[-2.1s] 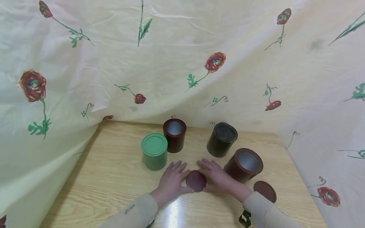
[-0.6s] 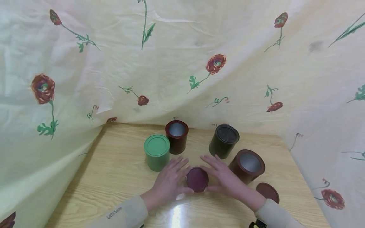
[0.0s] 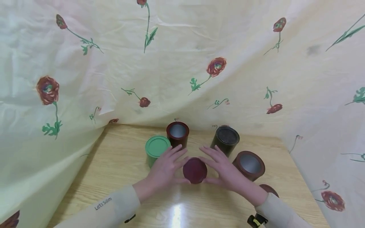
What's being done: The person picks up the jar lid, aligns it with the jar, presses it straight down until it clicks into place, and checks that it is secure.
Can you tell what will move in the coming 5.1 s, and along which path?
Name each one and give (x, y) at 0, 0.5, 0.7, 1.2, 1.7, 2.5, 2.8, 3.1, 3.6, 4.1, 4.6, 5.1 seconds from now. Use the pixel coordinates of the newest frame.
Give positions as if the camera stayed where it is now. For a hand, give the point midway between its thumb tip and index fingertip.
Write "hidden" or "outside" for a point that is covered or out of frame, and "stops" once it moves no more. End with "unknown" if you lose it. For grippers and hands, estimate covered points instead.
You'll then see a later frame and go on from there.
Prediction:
dark red round jar lid: (195, 170) (186, 153) (183, 147) (180, 136) (179, 132) stops
left hand: (196, 170) (187, 153) (184, 147) (181, 136) (181, 132) (180, 130) (180, 130) (179, 131) (179, 130) (179, 129) (179, 129) (180, 131)
right hand: (206, 170) (198, 154) (195, 147) (191, 137) (191, 133) stops

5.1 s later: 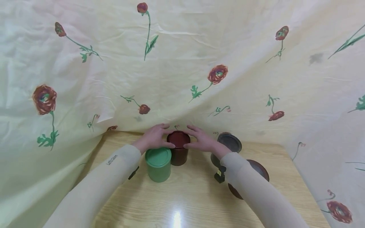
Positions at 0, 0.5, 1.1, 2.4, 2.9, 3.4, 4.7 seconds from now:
left hand: (180, 138) (180, 138) (180, 138) (180, 140) (180, 140) (183, 137) (224, 170)
right hand: (189, 138) (190, 138) (189, 139) (188, 140) (189, 140) (198, 138) (261, 151)

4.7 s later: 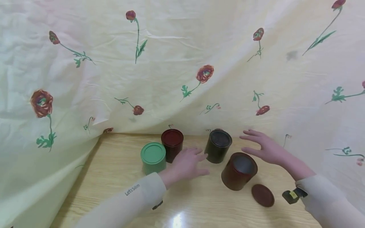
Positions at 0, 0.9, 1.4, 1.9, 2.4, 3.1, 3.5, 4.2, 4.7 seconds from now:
dark red round jar lid: (263, 195) (263, 195) (263, 195) (263, 193) (260, 196) (246, 203) (240, 204) (238, 204) (237, 205)
left hand: (214, 163) (225, 192) (228, 195) (230, 199) unknown
right hand: (248, 144) (268, 173) (272, 188) (273, 195) (269, 199) (258, 206) (252, 207) (251, 209) (248, 210)

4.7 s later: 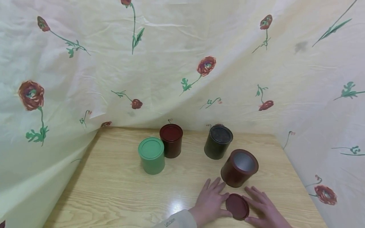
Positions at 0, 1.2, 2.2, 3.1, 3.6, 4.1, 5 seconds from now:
dark red round jar lid: (237, 206) (242, 201) (246, 175) (245, 163) stops
left hand: (237, 206) (241, 199) (244, 172) (245, 161) stops
right hand: (248, 208) (256, 203) (262, 177) (261, 165) (257, 166) stops

